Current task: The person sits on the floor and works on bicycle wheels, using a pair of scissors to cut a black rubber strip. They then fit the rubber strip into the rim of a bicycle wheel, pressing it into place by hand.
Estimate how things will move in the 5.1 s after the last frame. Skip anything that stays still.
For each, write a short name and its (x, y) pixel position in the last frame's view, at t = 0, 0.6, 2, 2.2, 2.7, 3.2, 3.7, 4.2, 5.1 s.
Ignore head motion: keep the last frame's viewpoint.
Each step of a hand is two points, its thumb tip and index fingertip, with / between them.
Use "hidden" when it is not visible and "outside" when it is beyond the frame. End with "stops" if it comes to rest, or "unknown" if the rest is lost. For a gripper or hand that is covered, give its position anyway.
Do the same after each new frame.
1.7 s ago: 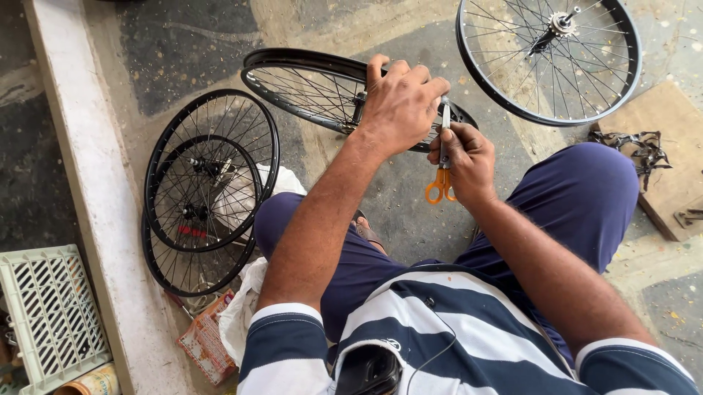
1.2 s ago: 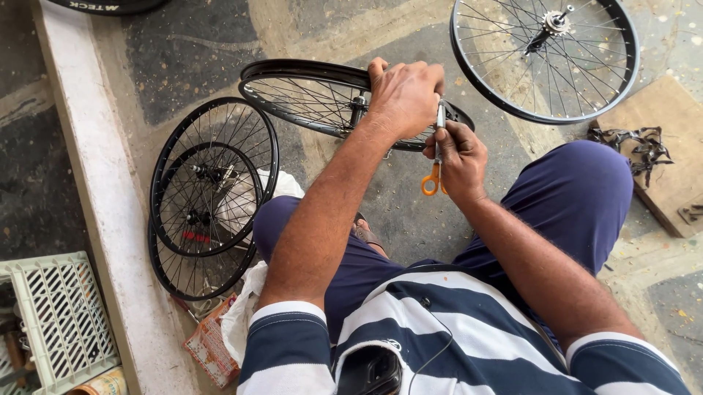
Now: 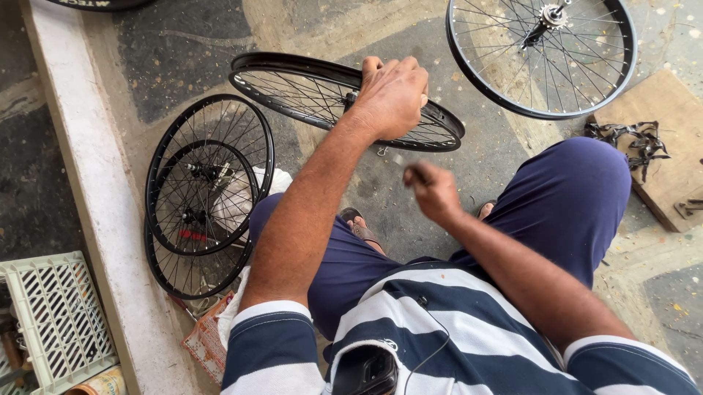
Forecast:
orange-handled scissors: (393, 185) (359, 204) stops
black spoked bicycle wheel: (347, 102) (341, 105) (363, 130) (370, 133) (377, 126) (385, 117) (375, 108) (390, 125) (377, 119)
left hand: (412, 98)/(419, 101) (420, 109)/(418, 104) (329, 38)/(324, 43) (349, 49)/(326, 40) (369, 35)/(340, 19) (382, 29)/outside (356, 49)/(321, 42) (375, 81)/(370, 65) (335, 49)/(315, 49)
right hand: (409, 174)/(405, 173) (420, 131)/(420, 118) (409, 194)/(400, 194) (405, 182)/(398, 182) (409, 186)/(402, 185) (411, 194)/(407, 192) (420, 197)/(416, 197) (426, 186)/(421, 187) (434, 184)/(428, 185)

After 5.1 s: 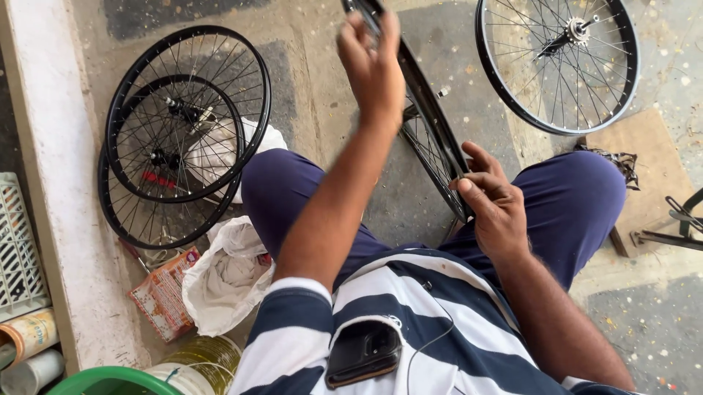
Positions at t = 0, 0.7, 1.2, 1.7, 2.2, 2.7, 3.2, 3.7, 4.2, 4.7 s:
black spoked bicycle wheel: (417, 108) (424, 116) (425, 116) (419, 120) (409, 117) (412, 121) (418, 114) (429, 111) (422, 99) (425, 101)
left hand: (391, 21)/(366, 14) (410, 51)/(388, 35) (420, 64)/(394, 36) (405, 36)/(395, 37) (362, 26)/(354, 22) (380, 30)/(375, 23) (401, 15)/(404, 10) (440, 0)/outside (404, 159)/(396, 128) (404, 155)/(406, 123)
right hand: (462, 188)/(453, 187) (468, 189)/(458, 188) (472, 190)/(464, 188) (467, 199)/(459, 198) (462, 203)/(455, 202) (452, 194)/(455, 190) (453, 159)/(444, 138) (453, 128)/(441, 124) (426, 97)/(425, 88) (436, 110)/(422, 102)

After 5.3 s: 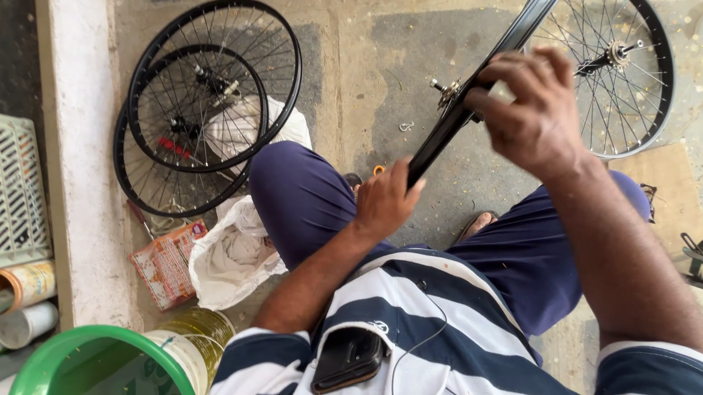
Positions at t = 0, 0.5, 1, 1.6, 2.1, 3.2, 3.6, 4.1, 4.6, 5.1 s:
black spoked bicycle wheel: (464, 101) (473, 97) (473, 106) (474, 105) (469, 103) (467, 104) (464, 108) (459, 112) (473, 119) (479, 114)
left hand: (425, 179)/(411, 153) (435, 168)/(425, 135) (444, 156)/(450, 121) (442, 165)/(450, 133) (431, 165)/(441, 129) (424, 191)/(433, 157) (422, 186)/(437, 150) (441, 174)/(424, 134) (444, 190)/(431, 156) (425, 196)/(418, 171)
right hand: (487, 94)/(471, 99) (518, 75)/(498, 75) (485, 98)/(483, 88) (482, 104)/(493, 83) (481, 105)/(478, 94) (490, 98)/(493, 85) (484, 109)/(484, 96) (512, 81)/(505, 77) (529, 73)/(522, 67) (516, 89)/(510, 90)

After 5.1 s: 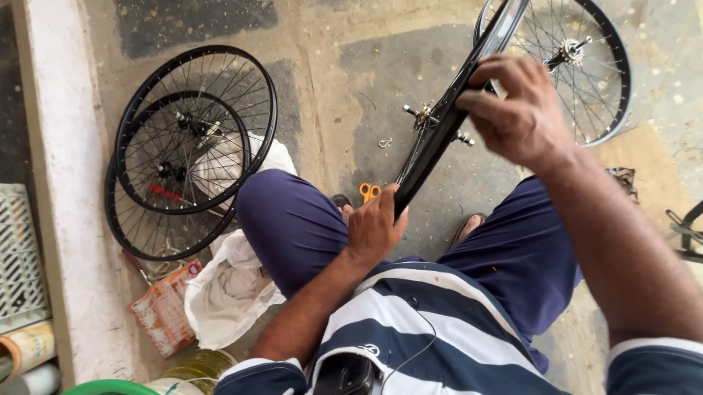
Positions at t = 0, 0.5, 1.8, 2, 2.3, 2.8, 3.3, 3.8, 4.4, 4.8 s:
black spoked bicycle wheel: (442, 123) (429, 136) (432, 128) (428, 126) stops
left hand: (405, 206)/(396, 183) (418, 199)/(406, 167) (422, 193)/(405, 170) (413, 173)/(410, 163) (412, 168)/(416, 162) (417, 166)/(421, 171) (421, 167)/(425, 172) (423, 168)/(430, 168) (423, 166)/(426, 175) (423, 169)/(429, 173)
right hand: (470, 97)/(464, 99) (468, 99)/(455, 107) (481, 83)/(471, 85) (484, 94)/(469, 86) (426, 147)/(421, 119) (425, 149)/(426, 123) (428, 149)/(430, 124) (436, 150)/(443, 124) (444, 150)/(453, 121) (450, 152)/(458, 123)

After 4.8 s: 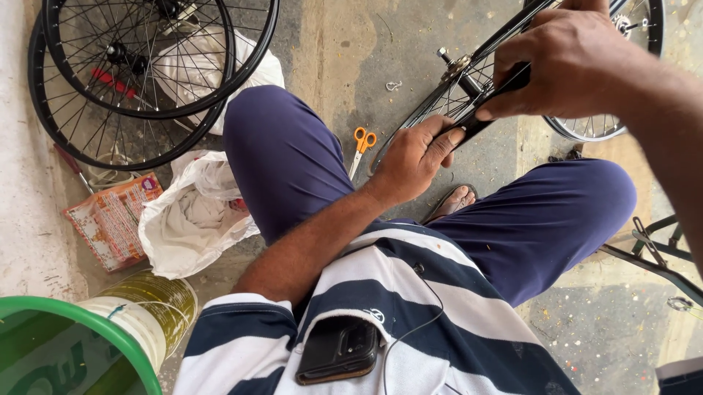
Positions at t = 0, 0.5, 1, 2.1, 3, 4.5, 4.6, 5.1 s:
black spoked bicycle wheel: (472, 81) (478, 90) (478, 88) (479, 87) (473, 83) (445, 43) (413, 38) outside
left hand: (460, 134)/(458, 139) (458, 154)/(443, 168) (454, 154)/(443, 168) (458, 152)/(436, 172) (456, 143)/(438, 162) (423, 83)/(400, 96) (386, 43)/(374, 63) (319, 7)/(322, 18)
right hand: (489, 121)/(506, 88) (507, 120)/(512, 106) (500, 122)/(514, 95) (522, 109)/(552, 75) (482, 127)/(490, 98) (490, 67)/(510, 29) (487, 75)/(508, 54) (413, 198)/(413, 178)

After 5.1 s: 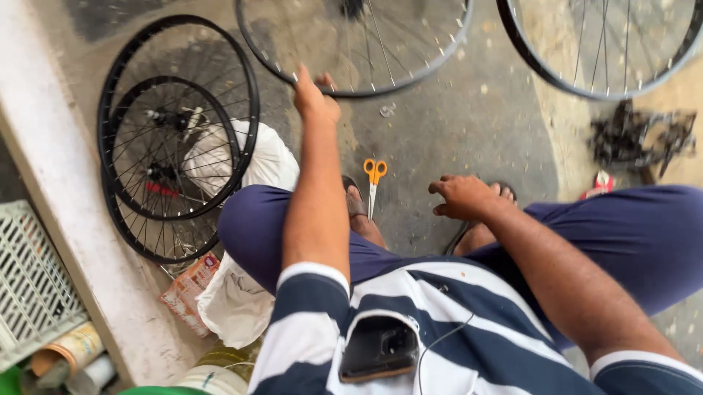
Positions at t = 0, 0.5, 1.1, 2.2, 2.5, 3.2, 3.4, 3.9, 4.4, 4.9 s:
orange-handled scissors: (373, 182) (373, 182) (373, 182) (373, 182) (373, 182) (373, 182) (373, 182) (408, 173) (439, 165) (439, 167)
black spoked bicycle wheel: (354, 13) (375, 24) stops
tangled bunch of black rubber strips: (639, 137) (639, 137) (639, 137) (699, 122) outside (523, 148) (473, 147) (480, 104) (455, 78) (531, 83)
left hand: (298, 65)/(306, 70) (403, 57)/(410, 64) (490, 157)/(486, 133) (501, 183)/(493, 161) (522, 169)/(516, 141) (554, 66)/(552, 70) (506, 34)/(527, 59) (481, 23)/(524, 46) outside (408, 85)/(421, 86)
right hand: (434, 210)/(431, 189) (407, 214)/(389, 198) (465, 172)/(458, 162) (630, 159)/(637, 149) outside (589, 42)/(591, 43) (516, 72)/(507, 61) (403, 180)/(401, 156) (430, 212)/(434, 196) (432, 185)/(440, 171)

